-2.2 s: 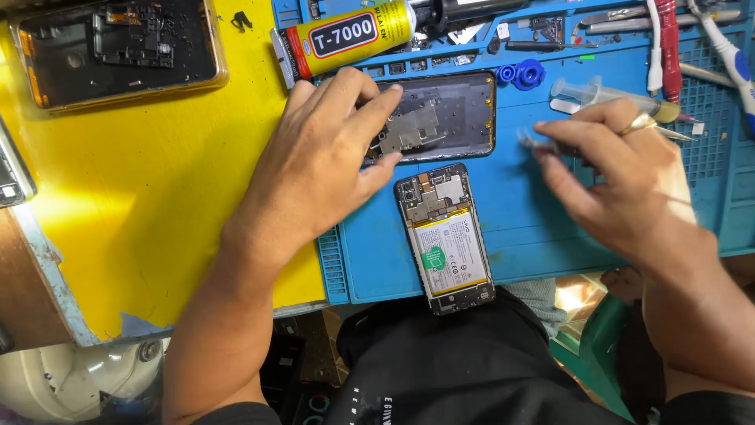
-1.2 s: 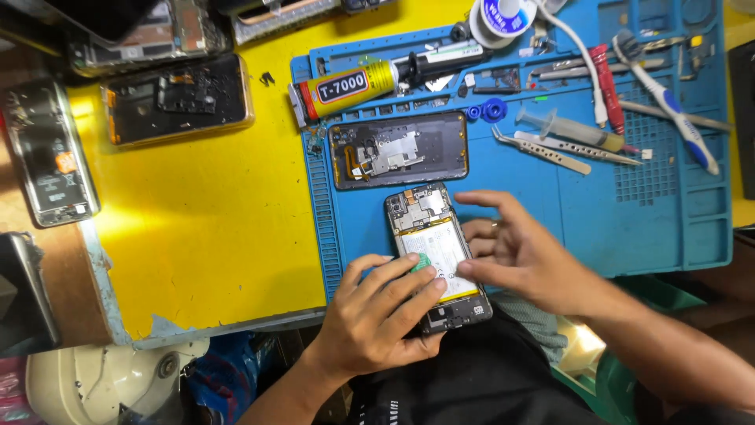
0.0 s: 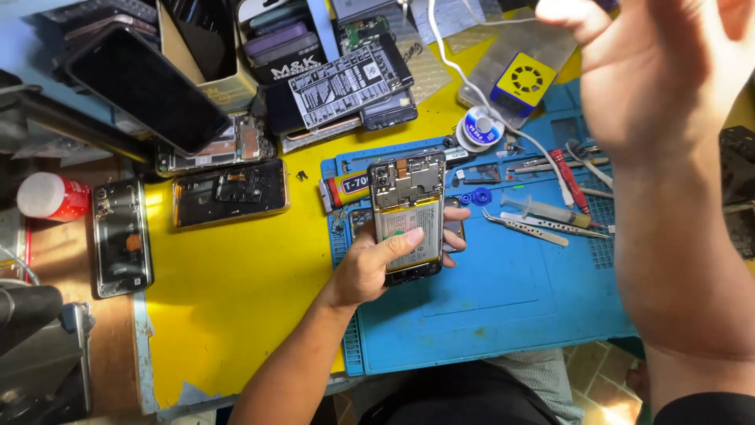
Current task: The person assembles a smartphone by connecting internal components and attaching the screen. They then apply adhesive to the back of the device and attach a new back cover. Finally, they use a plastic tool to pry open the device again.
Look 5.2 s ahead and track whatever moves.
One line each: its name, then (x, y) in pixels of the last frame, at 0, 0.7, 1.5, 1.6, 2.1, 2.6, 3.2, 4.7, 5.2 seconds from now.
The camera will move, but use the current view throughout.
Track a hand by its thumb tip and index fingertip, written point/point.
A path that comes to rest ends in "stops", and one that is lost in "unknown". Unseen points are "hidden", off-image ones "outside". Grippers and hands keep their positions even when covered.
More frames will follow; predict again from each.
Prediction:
opened smartphone body with battery: (409, 217) (420, 219) (437, 210) (436, 209) (429, 205) (424, 190) (408, 181) (422, 222) (412, 217)
left hand: (422, 234)/(455, 211) (389, 222)/(446, 202) (454, 283)/(423, 183) (455, 280)/(421, 182) (430, 238)/(426, 168) (394, 187)/(441, 188) (399, 197)/(406, 172) (395, 210)/(393, 205) (402, 208)/(394, 211)

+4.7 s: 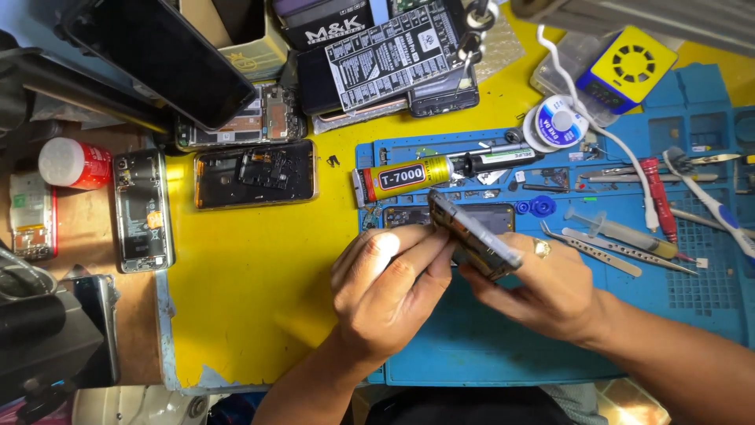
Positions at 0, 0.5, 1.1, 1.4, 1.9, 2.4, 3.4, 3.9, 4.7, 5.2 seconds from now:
opened smartphone body with battery: (472, 240) (461, 233) (495, 213) (495, 215) (466, 221) (487, 224) (489, 235) (490, 236) (498, 237) (503, 241)
left hand: (447, 239)/(445, 233) (454, 233)/(443, 236) (435, 239)/(430, 196) (458, 240)/(466, 201) (432, 227)/(477, 202) (465, 247)/(499, 211) (451, 252)/(485, 222) (466, 247)/(481, 231) (475, 259)/(479, 240) (479, 262)/(483, 241)
right hand: (470, 275)/(475, 257) (466, 268)/(473, 241) (507, 244)/(498, 211) (505, 236)/(494, 213) (493, 243)/(514, 178) (494, 238)/(512, 215) (505, 254)/(523, 195) (513, 244)/(507, 226) (513, 249)/(507, 230) (522, 247)/(515, 230)

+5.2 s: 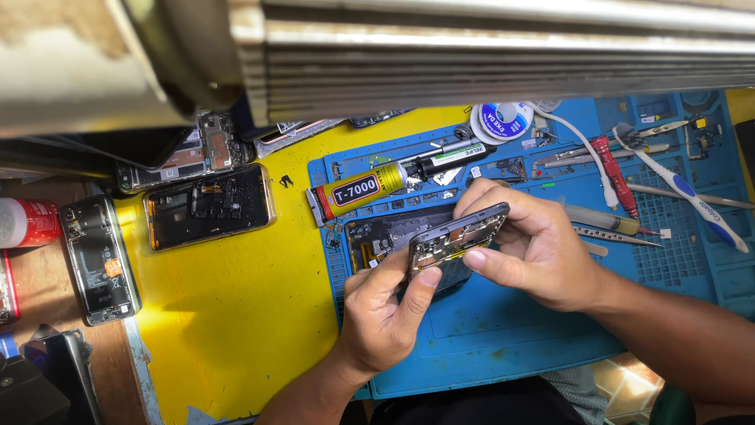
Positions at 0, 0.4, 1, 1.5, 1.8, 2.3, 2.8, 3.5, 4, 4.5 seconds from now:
opened smartphone body with battery: (452, 249) (453, 251) (445, 253) (444, 264) (441, 261) (442, 265) (445, 267) (428, 227) (423, 236) (397, 251)
cracked phone screen with red backing: hidden hidden hidden hidden hidden hidden hidden hidden (424, 233) (397, 251)
left hand: (430, 274)/(435, 249) (430, 276)/(442, 250) (439, 276)/(440, 249) (436, 273)/(435, 269) (431, 269)/(430, 272) (434, 278)/(433, 270) (436, 278)/(433, 274) (420, 261)/(404, 211) (423, 259)/(413, 244) (408, 251)/(410, 232)
right hand: (468, 255)/(461, 237) (462, 251)/(465, 240) (457, 254)/(461, 241) (454, 270)/(458, 252) (451, 266)/(456, 255) (452, 275)/(454, 253) (455, 278)/(456, 257) (445, 264)/(442, 198) (452, 257)/(468, 264) (445, 281)/(439, 260)

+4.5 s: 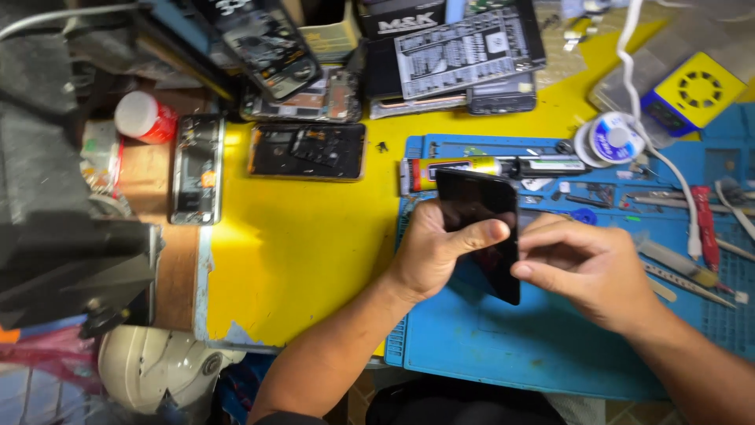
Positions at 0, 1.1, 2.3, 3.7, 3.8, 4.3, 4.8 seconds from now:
opened smartphone body with battery: (484, 231) (487, 239) (489, 238) (495, 242) (493, 240) (483, 213) (485, 213)
cracked phone screen with red backing: (484, 231) (487, 239) (489, 238) (495, 242) (493, 240) (483, 213) (485, 213)
left hand: (504, 230)/(507, 215) (509, 244)/(502, 246) (530, 240)/(524, 244) (520, 244)/(520, 244) (519, 239)/(520, 238) (463, 179)/(477, 145) (453, 177)/(480, 143)
right hand: (519, 273)/(517, 252) (521, 268)/(519, 262) (521, 265)/(521, 259) (534, 260)/(535, 258) (534, 256)/(534, 253) (517, 251)/(516, 226) (520, 245)/(516, 223)

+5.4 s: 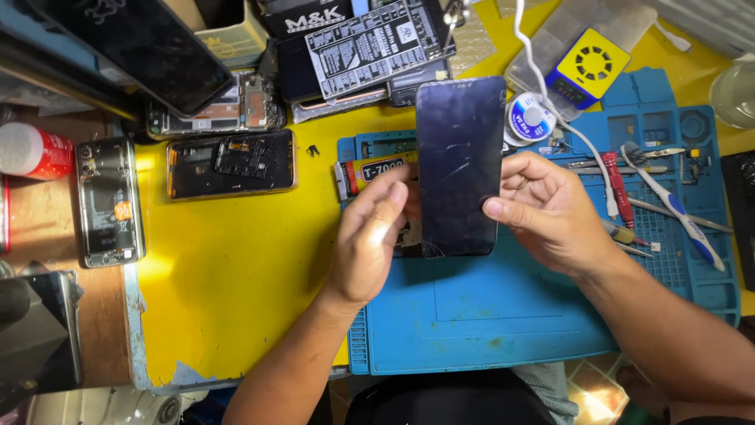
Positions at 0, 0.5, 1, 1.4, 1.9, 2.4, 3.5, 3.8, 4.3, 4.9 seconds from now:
opened smartphone body with battery: (458, 169) (480, 164) (480, 171) (467, 183) (453, 188) (451, 186) (440, 222) (435, 218) (422, 208) (434, 210)
cracked phone screen with red backing: (458, 169) (482, 164) (483, 171) (467, 183) (453, 188) (451, 186) (449, 220) (442, 219) (431, 208) (452, 211)
left hand: (402, 186)/(426, 160) (453, 237)/(454, 210) (448, 239)/(450, 219) (432, 224)/(437, 224) (413, 214)/(417, 225) (407, 202)/(413, 218) (463, 272)/(434, 179) (461, 272)/(433, 175) (461, 262)/(423, 167) (464, 260)/(417, 172)
right hand: (494, 204)/(489, 176) (491, 193)/(488, 170) (486, 199)/(489, 175) (482, 213)/(481, 190) (476, 219)/(475, 197) (475, 220)/(477, 198) (444, 290)/(438, 199) (448, 284)/(435, 199) (450, 277)/(442, 186) (456, 272)/(435, 191)

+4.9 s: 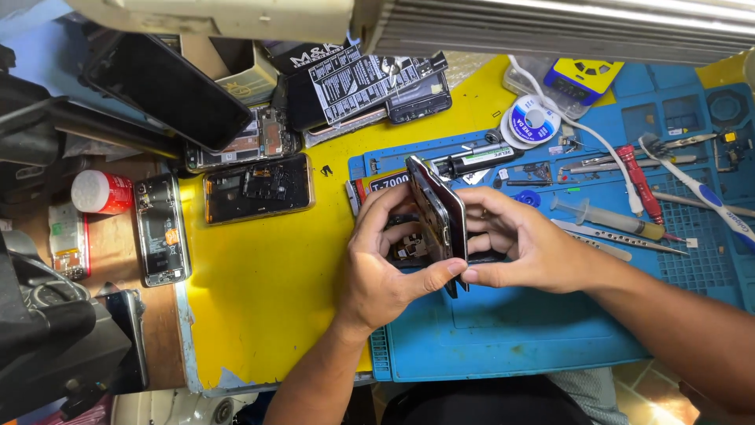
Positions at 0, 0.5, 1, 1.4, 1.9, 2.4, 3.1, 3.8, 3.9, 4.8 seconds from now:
opened smartphone body with battery: (433, 222) (451, 232) (471, 251) (463, 273) (455, 257) (396, 229) (316, 238) (330, 239) stops
cracked phone screen with red backing: (451, 222) (462, 233) (482, 253) (472, 276) (480, 265) (465, 285) (482, 310) (480, 334) (479, 332) (473, 336)
left hand: (462, 269)/(415, 187) (468, 293)/(439, 202) (472, 305)/(460, 216) (458, 312)/(473, 232) (442, 297)/(468, 229) (400, 258)/(426, 193) (272, 268)/(326, 191) (259, 257)/(345, 183) (262, 260)/(349, 186) (255, 265)/(347, 189)
right hand: (459, 281)/(435, 203) (472, 288)/(472, 195) (493, 300)/(495, 231) (496, 253)/(494, 218) (506, 244)/(508, 232) (530, 268)/(523, 272) (512, 298)/(497, 286) (512, 325)/(504, 329) stops

